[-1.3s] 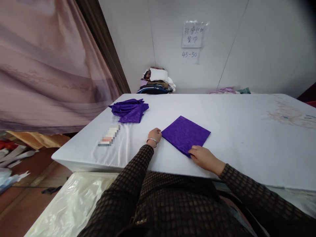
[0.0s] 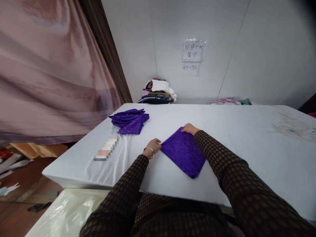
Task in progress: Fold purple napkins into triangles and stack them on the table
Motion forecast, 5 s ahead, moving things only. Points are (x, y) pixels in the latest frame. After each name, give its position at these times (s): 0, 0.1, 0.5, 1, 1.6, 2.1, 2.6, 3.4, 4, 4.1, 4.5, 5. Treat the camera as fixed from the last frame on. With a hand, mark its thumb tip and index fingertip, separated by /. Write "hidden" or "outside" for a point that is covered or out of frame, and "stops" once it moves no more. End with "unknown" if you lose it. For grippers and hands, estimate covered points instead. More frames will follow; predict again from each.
purple cloth napkin: (185, 151) (185, 150) (175, 112) (176, 151) stops
left hand: (159, 148)/(161, 144) (159, 148)/(162, 144) (146, 117)/(149, 115) (157, 166)/(159, 169) (169, 169)/(170, 159) (186, 166)/(184, 153) unknown
right hand: (182, 131)/(182, 130) (182, 129)/(182, 130) (193, 103)/(192, 100) (202, 166)/(194, 169) (184, 185)/(178, 167) (178, 146)/(177, 137) (180, 138)/(179, 132) (187, 177)/(185, 157) (187, 177)/(184, 161) (187, 177)/(184, 162) unknown

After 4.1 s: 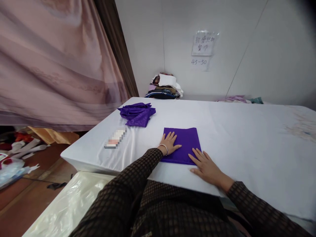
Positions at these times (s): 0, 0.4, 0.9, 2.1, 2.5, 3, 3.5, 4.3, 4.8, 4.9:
purple cloth napkin: (182, 145) (181, 145) (180, 144) (182, 145) (181, 143) (183, 144) (182, 145) (186, 143) (188, 143) (189, 144)
left hand: (181, 145)/(177, 135) (174, 140)/(169, 132) (178, 160)/(175, 146) (182, 166)/(180, 151) (181, 164)/(181, 151) (178, 162)/(178, 151) (165, 161)/(166, 161) (167, 141)/(167, 141) (166, 134)/(166, 131) (167, 134)/(167, 131)

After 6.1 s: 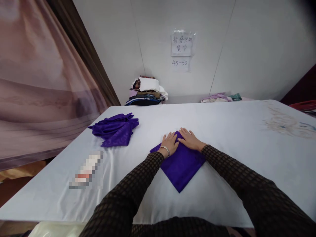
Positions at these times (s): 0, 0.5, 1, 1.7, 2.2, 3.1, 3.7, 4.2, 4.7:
left hand: (179, 142)/(177, 135) (183, 141)/(182, 134) (182, 140)/(181, 132) (186, 177)/(185, 159) (188, 184)/(184, 165) (176, 160)/(169, 148) (171, 158)/(164, 147) (171, 157)/(164, 147) (161, 148)/(159, 145)
right hand: (178, 141)/(178, 132) (190, 158)/(189, 145) (206, 171)/(202, 155) (185, 190)/(181, 167) (206, 170)/(203, 155) (181, 157)/(181, 144) unknown

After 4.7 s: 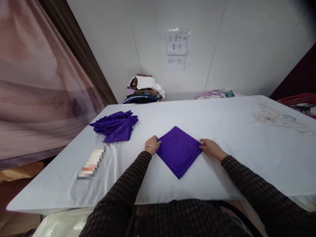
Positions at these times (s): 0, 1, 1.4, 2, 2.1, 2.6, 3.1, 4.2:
left hand: (160, 141)/(158, 140) (168, 160)/(158, 151) (161, 154)/(163, 153) (158, 153)/(157, 148) (158, 153)/(156, 148) (155, 155)/(154, 149) (151, 157)/(151, 152) (147, 162)/(148, 164)
right hand: (200, 146)/(199, 142) (173, 169)/(166, 158) (179, 165)/(171, 163) (176, 142)/(175, 140) (176, 141)/(175, 137) (176, 140)/(175, 133) stops

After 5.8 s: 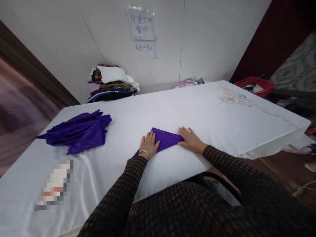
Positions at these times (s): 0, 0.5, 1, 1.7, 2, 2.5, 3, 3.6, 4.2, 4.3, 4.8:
purple cloth napkin: (160, 140) (161, 140) (161, 140) (160, 139) (161, 139) (160, 140) (160, 140) (158, 141) (167, 150) (166, 150) (170, 145)
left hand: (159, 141)/(155, 133) (159, 141)/(155, 133) (159, 141)/(154, 133) (161, 142)/(154, 133) (159, 141)/(154, 133) (161, 142)/(155, 134) (157, 139)/(154, 133) (140, 161)/(149, 154) (162, 152)/(163, 156) (158, 146)/(161, 151) (157, 146)/(157, 144)
right hand: (178, 144)/(177, 133) (185, 141)/(184, 139) (184, 138)/(185, 140) (178, 146)/(173, 138) (163, 165)/(159, 148) (181, 147)/(180, 134) (166, 156)/(162, 145) (169, 153)/(164, 145) (168, 169)/(163, 169) (170, 164)/(165, 163) (174, 142)/(173, 141)

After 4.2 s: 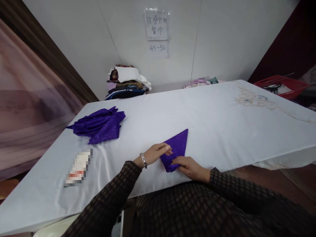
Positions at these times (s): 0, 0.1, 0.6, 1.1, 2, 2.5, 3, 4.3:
left hand: (171, 150)/(171, 154) (167, 143)/(169, 149) (166, 144)/(166, 142) (166, 145)/(167, 142) (163, 145)/(163, 142) (163, 145)/(162, 141) (162, 145)/(162, 142) (151, 144)/(152, 143)
right hand: (176, 168)/(170, 167) (178, 162)/(173, 161) (183, 142)/(182, 140) (182, 134)/(184, 137) (187, 132)/(189, 135) (186, 131)/(187, 133) (184, 130)/(185, 129) (184, 135)/(185, 136)

